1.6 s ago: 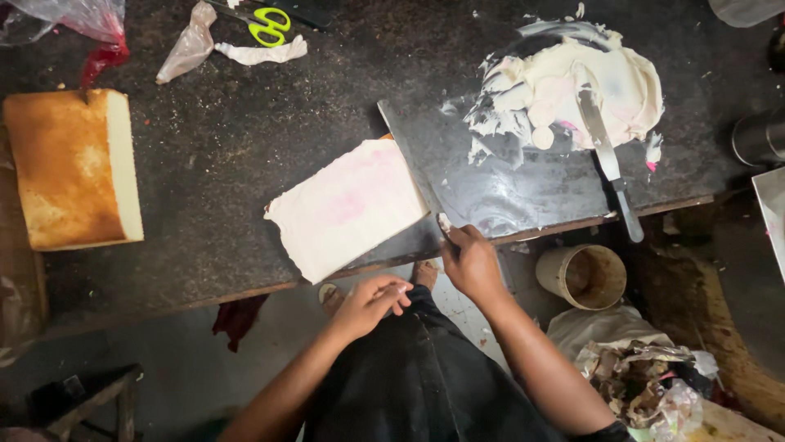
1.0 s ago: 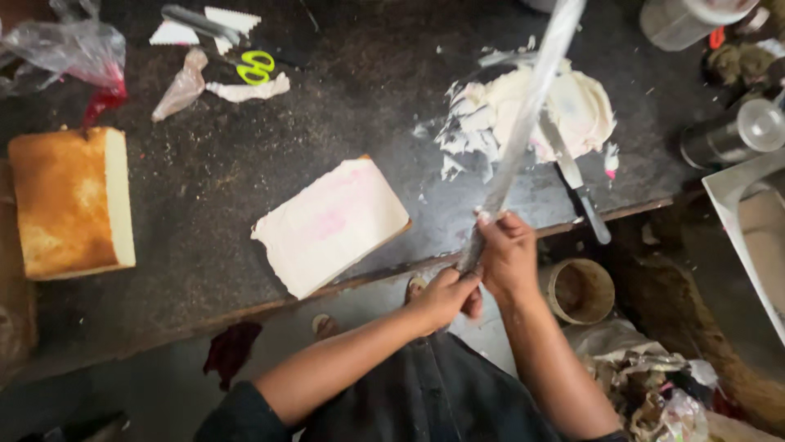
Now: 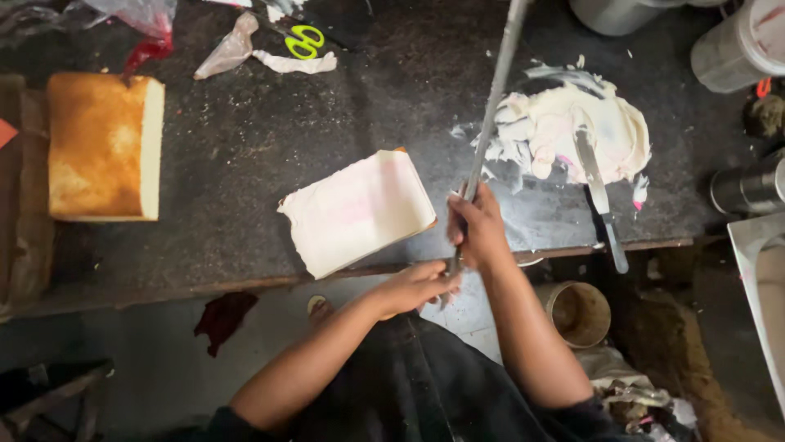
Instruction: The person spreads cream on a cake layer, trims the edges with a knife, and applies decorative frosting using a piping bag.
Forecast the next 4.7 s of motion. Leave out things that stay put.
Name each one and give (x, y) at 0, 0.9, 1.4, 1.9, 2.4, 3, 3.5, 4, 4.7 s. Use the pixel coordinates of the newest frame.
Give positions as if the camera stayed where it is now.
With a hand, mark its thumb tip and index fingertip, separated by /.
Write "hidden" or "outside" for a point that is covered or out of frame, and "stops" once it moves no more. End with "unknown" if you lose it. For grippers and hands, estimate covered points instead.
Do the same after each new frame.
frosted rectangular cake: (358, 212) (324, 193) (347, 196) (347, 196) (347, 196) (347, 196) (347, 196) (355, 206) (356, 212)
long steel knife blade: (486, 133) (414, 192) (371, 219) (416, 268) (571, 224) (438, 158) (426, 175) (477, 200) (453, 248)
left hand: (443, 281)/(441, 291) (272, 202)/(273, 183) (287, 257)/(297, 247) (313, 273)/(318, 259) (417, 303)/(412, 326) (375, 278)/(373, 297) (281, 152)/(313, 169) (384, 172)/(395, 177) (409, 260)/(418, 246)
right hand: (456, 205)/(458, 198) (425, 219)/(437, 195) (379, 226)/(384, 222) (430, 329)/(438, 321) (546, 226)/(560, 221) (486, 235)/(482, 208) (421, 220)/(417, 212) (471, 255)/(481, 238) (454, 285)/(456, 279)

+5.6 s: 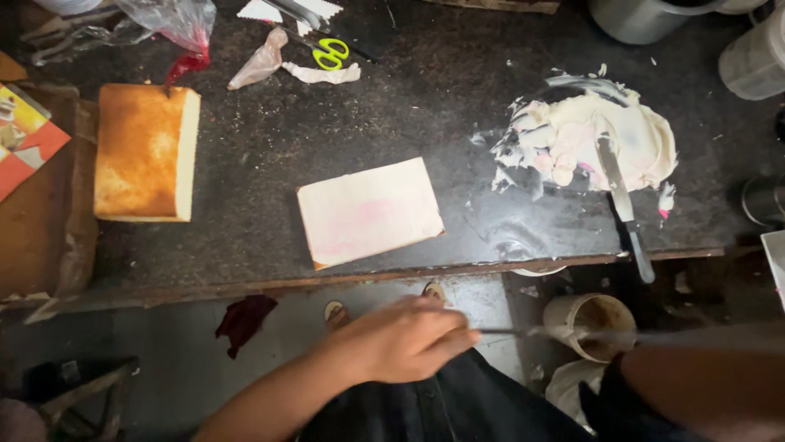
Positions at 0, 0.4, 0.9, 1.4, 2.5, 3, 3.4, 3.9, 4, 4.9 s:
long steel knife blade: (613, 336) (422, 174) (264, 222) (358, 249) stops
clear piping bag with red gel: (174, 25) (174, 25) (174, 25) (174, 25) (174, 25) (174, 25) (174, 25) (174, 25) (174, 25) (277, 85)
left hand: (469, 335)/(441, 347) (350, 297)/(347, 329) (270, 299)/(290, 323) (230, 305)/(215, 296) outside outside outside (521, 390)/(518, 370) (495, 370)/(494, 346) (317, 106)/(299, 101)
right hand: (649, 223)/(645, 224) (575, 224)/(574, 226) (511, 235)/(550, 206) (267, 232)/(270, 184) outside outside outside (590, 411)/(599, 395) (590, 390)/(609, 361) (584, 316)/(643, 298)

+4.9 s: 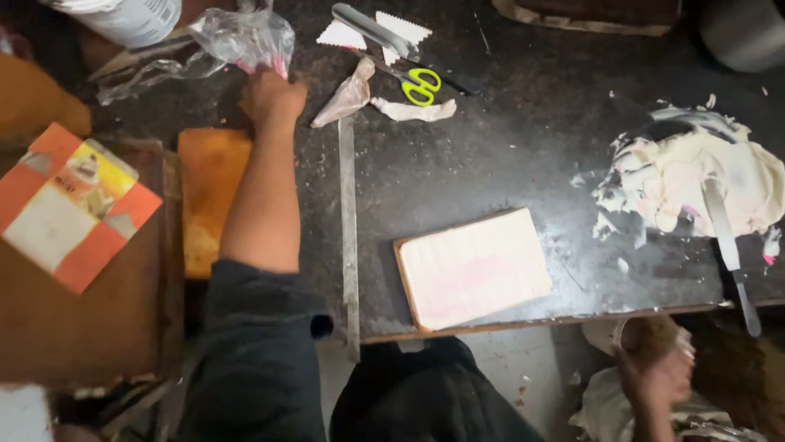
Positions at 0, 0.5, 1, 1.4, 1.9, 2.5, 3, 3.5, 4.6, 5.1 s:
clear piping bag with red gel: (251, 43) (500, 157) (689, 300) (729, 291) (649, 306) (518, 238) (559, 253) (568, 272) (602, 285) (650, 262)
left hand: (303, 80)/(279, 71) (395, 212)/(401, 204) (519, 370)/(517, 346) (536, 406)/(536, 396) (322, 330)/(318, 325) (321, 323)/(295, 316) (324, 319)/(299, 312) (319, 313)/(295, 309) (321, 317)/(298, 312) (331, 318)/(305, 313)
right hand: (609, 346)/(681, 331) (530, 321)/(535, 267) (665, 336)/(629, 383) (687, 324)/(657, 378) (602, 283)/(577, 336) (480, 284)/(475, 314) (489, 275)/(489, 295) (499, 279)/(497, 292) (525, 291)/(521, 289) (551, 277)/(539, 273)

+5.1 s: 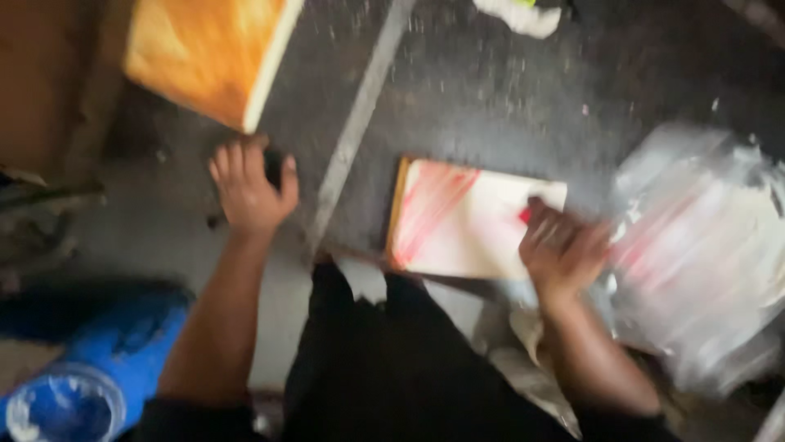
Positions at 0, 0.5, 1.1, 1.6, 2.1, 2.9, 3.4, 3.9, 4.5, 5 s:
clear piping bag with red gel: (681, 252) (690, 210) (751, 242) (741, 252) (713, 281) (776, 270) (771, 266) (735, 335) (748, 290) (726, 341)
left hand: (286, 141)/(256, 118) (288, 148)/(261, 127) (361, 211)/(371, 170) (366, 212)/(374, 179) (376, 225)/(380, 180) (375, 226)/(372, 170) (385, 232)/(375, 168) (376, 227)/(373, 169) (385, 244)/(376, 181) (380, 225)/(375, 165)
right hand: (549, 220)/(537, 212) (551, 219)/(531, 227) (568, 221)/(548, 225) (589, 227)/(567, 232) (595, 233)/(574, 238) (627, 229)/(599, 237) (626, 234)/(601, 243) (638, 235)/(616, 245) (596, 251)/(588, 242) (616, 272)/(589, 270)

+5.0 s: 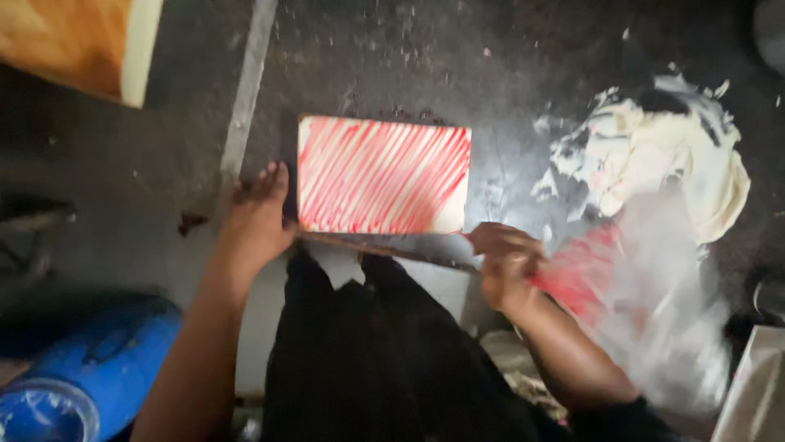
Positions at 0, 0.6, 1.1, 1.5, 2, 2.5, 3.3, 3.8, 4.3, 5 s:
clear piping bag with red gel: (626, 289) (666, 258) (608, 302) (599, 285) (740, 199) (482, 36) outside outside outside outside
left hand: (294, 220)/(278, 163) (293, 216)/(272, 155) (288, 215)/(279, 159) (286, 221)/(275, 164) (291, 209)/(294, 160) (263, 153)/(257, 138) (196, 126)/(193, 117) (190, 186)/(189, 161) (201, 182)/(200, 158) (215, 177)/(213, 152)
right hand: (518, 237)/(501, 240) (526, 233)/(501, 233) (530, 224)/(505, 223) (502, 251)/(487, 256) (605, 194)/(560, 230) (252, 90)/(270, 144) outside/(293, 67) (305, 45)/(318, 101) (321, 67)/(323, 101) (335, 85)/(332, 105)

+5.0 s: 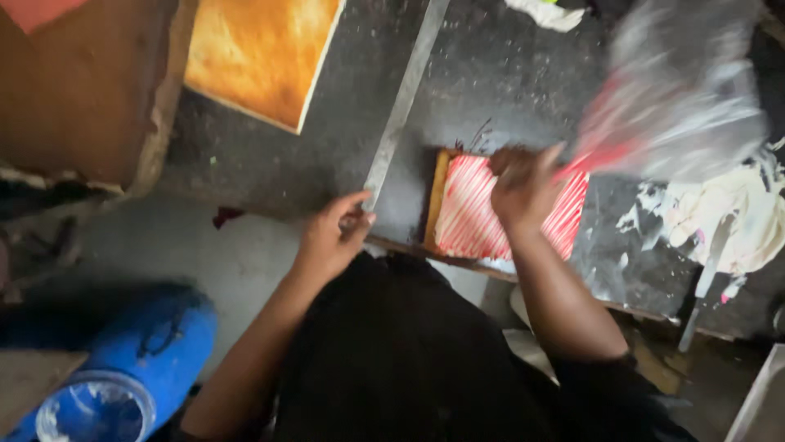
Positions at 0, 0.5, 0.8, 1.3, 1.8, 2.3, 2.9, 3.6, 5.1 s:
clear piping bag with red gel: (650, 110) (657, 135) (612, 148) (642, 143) (671, 119) (689, 151) (663, 172) (721, 161) (670, 198)
left hand: (372, 224)/(368, 199) (372, 229)/(367, 203) (375, 229)/(372, 205) (382, 233)/(379, 209) (391, 230)/(387, 208) (396, 233)/(394, 210) (401, 226)/(399, 206) (416, 231)/(413, 210) (440, 229)/(443, 208)
right hand: (528, 165)/(511, 177) (541, 182)/(517, 204) (523, 186)/(518, 208) (531, 171)/(515, 181) (535, 180)/(521, 189) (542, 174)/(536, 180) (540, 187)/(538, 190) (560, 186)/(565, 186) (571, 217)/(592, 204)

